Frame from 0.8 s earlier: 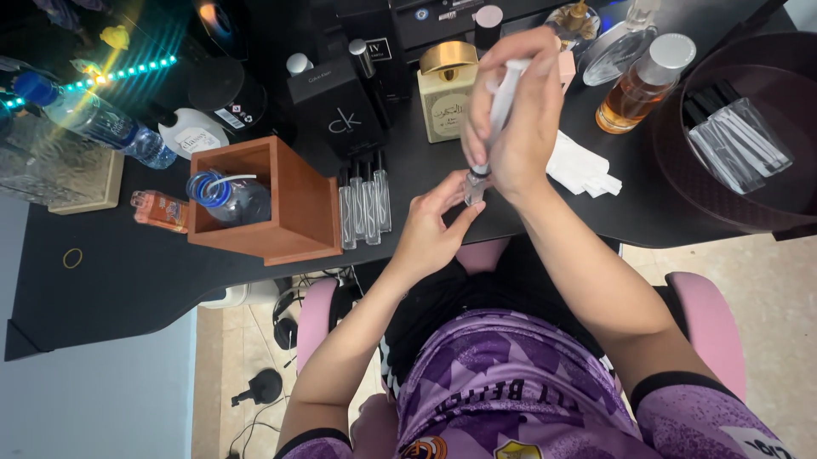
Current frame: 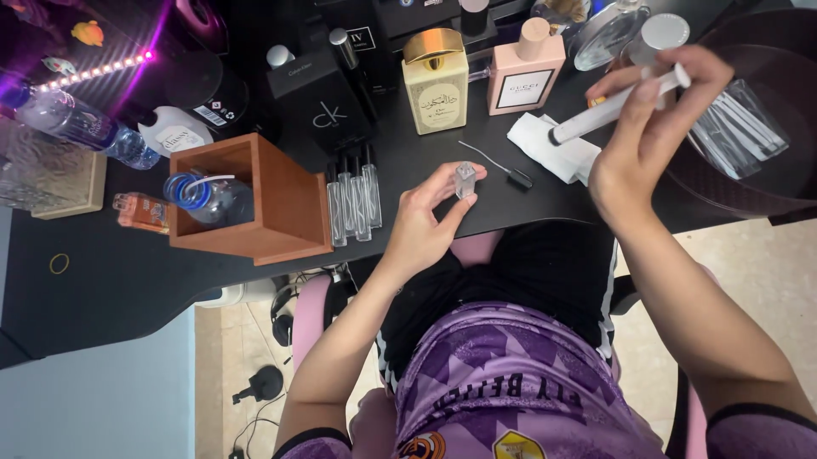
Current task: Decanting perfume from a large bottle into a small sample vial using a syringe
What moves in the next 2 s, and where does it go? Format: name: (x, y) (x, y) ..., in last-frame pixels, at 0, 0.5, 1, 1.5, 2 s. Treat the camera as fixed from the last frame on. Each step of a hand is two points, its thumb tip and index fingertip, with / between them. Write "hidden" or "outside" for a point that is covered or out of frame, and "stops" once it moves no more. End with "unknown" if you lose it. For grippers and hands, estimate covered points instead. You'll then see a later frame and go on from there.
clear plastic syringe: (615, 107) (582, 133) (598, 119) (592, 120) (588, 123)
left hand: (474, 196)/(481, 174) (474, 198)/(479, 167) (474, 199)/(471, 167) (471, 192)/(467, 166) (475, 194)/(443, 148)
right hand: (650, 82)/(666, 63) (592, 116)/(613, 109) (614, 115)/(640, 112) (608, 115)/(636, 111) (607, 117)/(631, 113)

